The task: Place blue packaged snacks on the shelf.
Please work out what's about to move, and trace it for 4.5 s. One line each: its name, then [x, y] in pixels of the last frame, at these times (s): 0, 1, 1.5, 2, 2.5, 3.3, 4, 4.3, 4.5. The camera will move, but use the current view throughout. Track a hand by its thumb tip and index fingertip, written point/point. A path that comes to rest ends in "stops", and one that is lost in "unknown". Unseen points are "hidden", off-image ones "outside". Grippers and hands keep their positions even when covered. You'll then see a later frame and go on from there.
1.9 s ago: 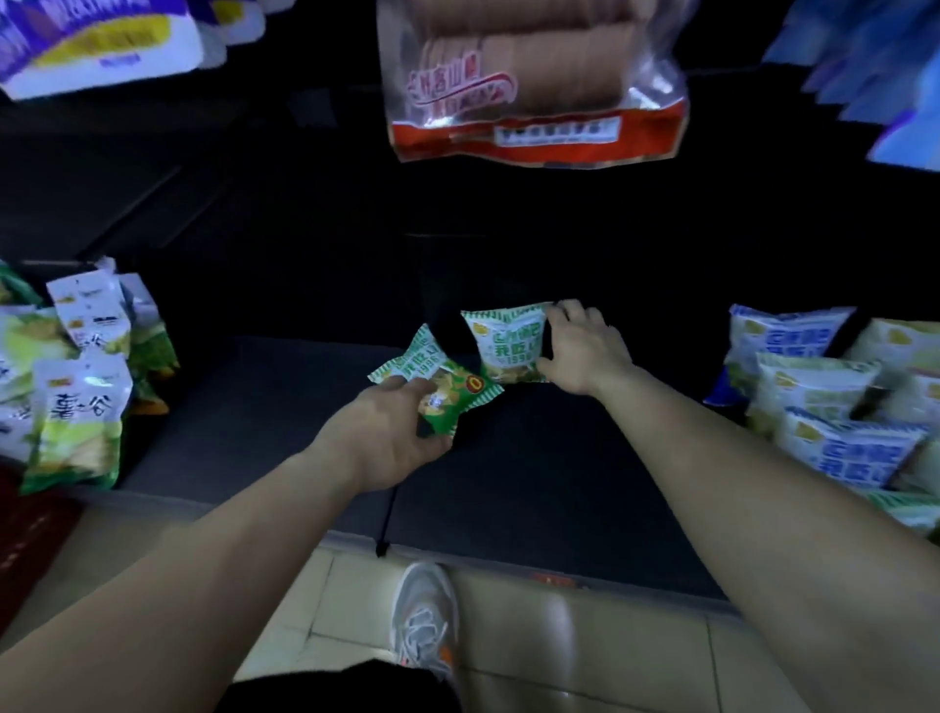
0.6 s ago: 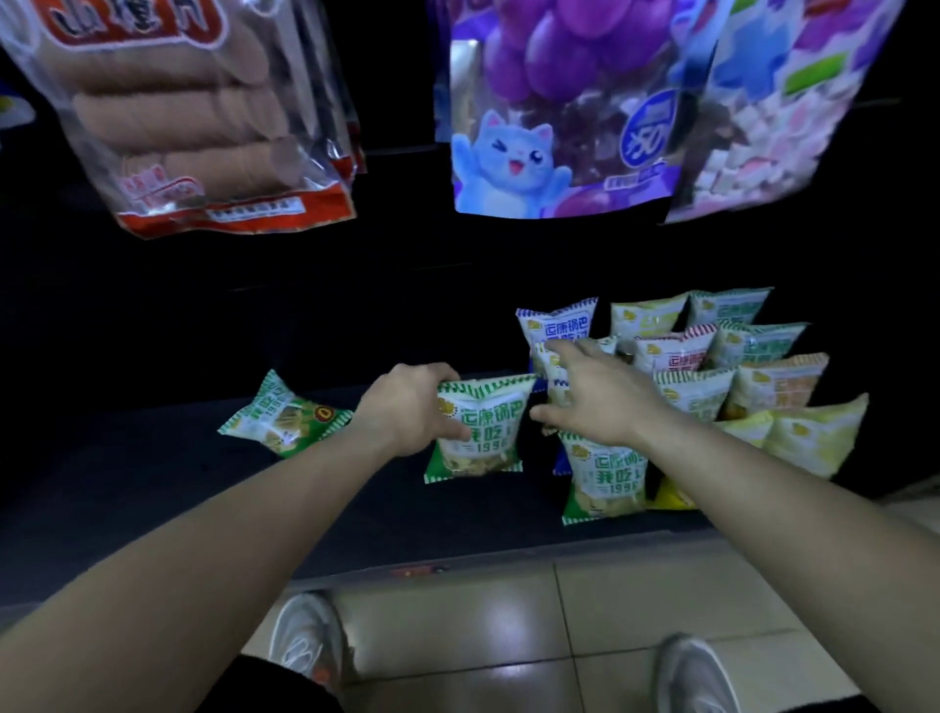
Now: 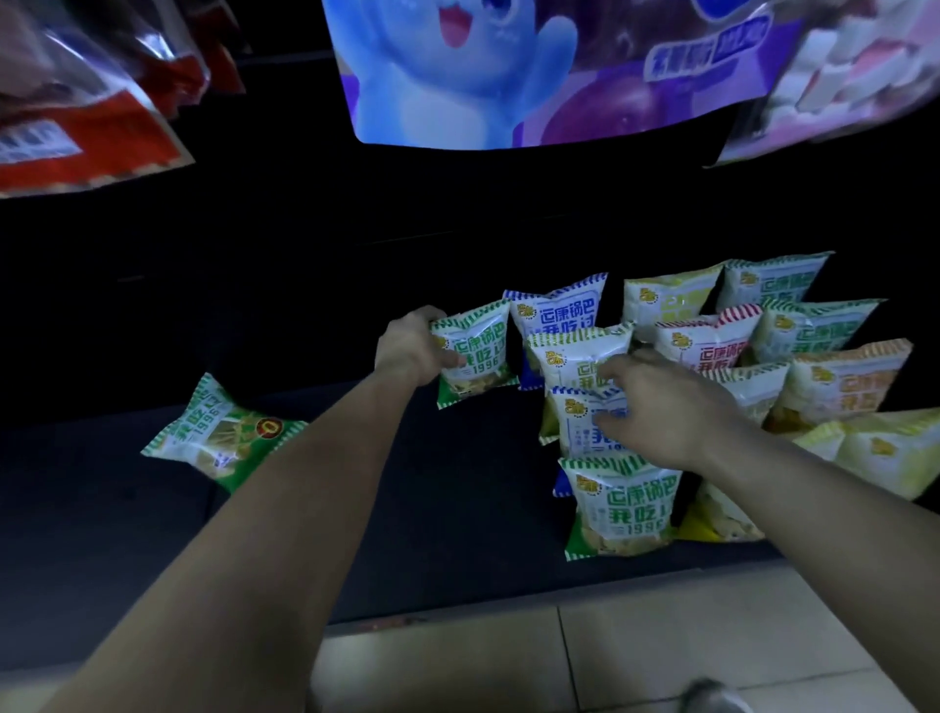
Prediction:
green and white snack bag: [223, 437] [223, 437] [223, 437] [197, 449] [230, 457] [408, 492] [491, 413] [498, 412] [504, 419]
left hand: [466, 358]/[440, 314] [459, 356]/[427, 307] [225, 475]/[217, 413] [76, 560]/[70, 499] [78, 552]/[73, 497] [379, 524]/[360, 417] [485, 411]/[470, 351] [490, 403]/[475, 347] [500, 407]/[479, 338]
right hand: [592, 410]/[600, 357] [565, 426]/[571, 377] [399, 459]/[411, 396] [197, 469]/[228, 438] [204, 504]/[261, 444] [533, 539]/[546, 409] [646, 519]/[653, 437] [645, 519]/[653, 434] [671, 514]/[679, 426]

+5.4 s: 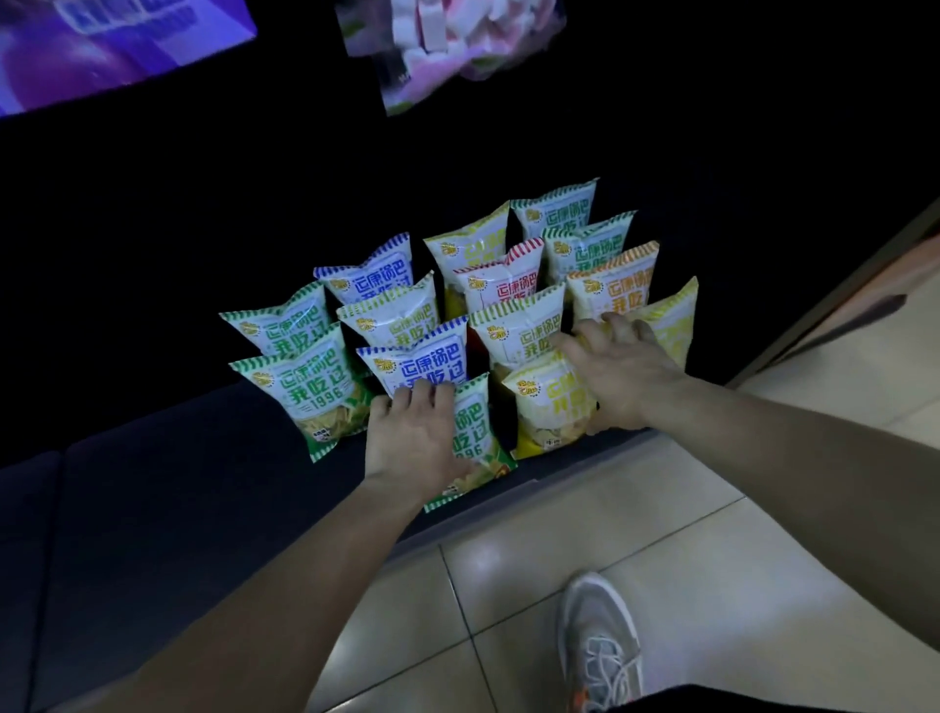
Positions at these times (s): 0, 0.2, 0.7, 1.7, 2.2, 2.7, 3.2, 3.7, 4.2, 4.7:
left hand: [482, 458]/[445, 382] [485, 459]/[456, 383] [490, 453]/[451, 365] [459, 412]/[414, 331] [403, 410]/[357, 338] [398, 306]/[375, 262] [418, 317]/[393, 276] [432, 313]/[409, 270] [372, 265]/[355, 240] [385, 266]/[367, 244]
right hand: [581, 436]/[554, 334] [575, 419]/[557, 334] [572, 412]/[565, 323] [599, 382]/[606, 299] [515, 372]/[524, 295] [465, 281]/[485, 238] [468, 285]/[481, 253] [468, 282]/[489, 253] [456, 259]/[472, 228] [449, 259]/[462, 225]

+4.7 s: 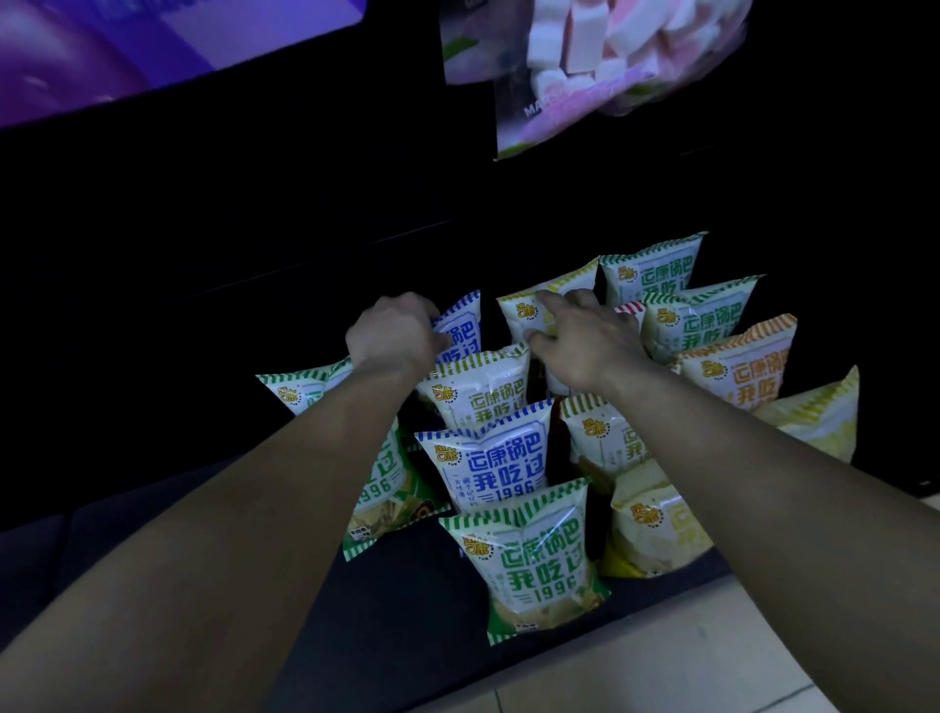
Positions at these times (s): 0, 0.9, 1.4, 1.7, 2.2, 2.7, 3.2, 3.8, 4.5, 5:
green and white snack bag: [305, 390] [305, 390] [305, 390] [305, 390] [305, 390] [305, 390] [328, 410] [337, 403] [352, 387] [334, 401]
blue and white snack bag: [446, 332] [462, 331] [469, 332] [472, 330] [451, 334] stops
left hand: [449, 329]/[429, 300] [460, 316]/[452, 324] [468, 319]/[460, 329] [479, 325]/[468, 323] [356, 425]/[331, 380] [397, 466]/[372, 404] [355, 449]/[305, 377] [307, 419]/[286, 363] [324, 389]/[307, 365] [295, 442]/[242, 367]
right hand: [529, 325]/[543, 283] [525, 329]/[539, 286] [528, 330]/[543, 290] [528, 331]/[546, 289] [447, 366]/[455, 314] [437, 417]/[436, 350] [429, 414]/[431, 351] [388, 496]/[360, 409] [387, 483]/[368, 403] [377, 466]/[374, 381]

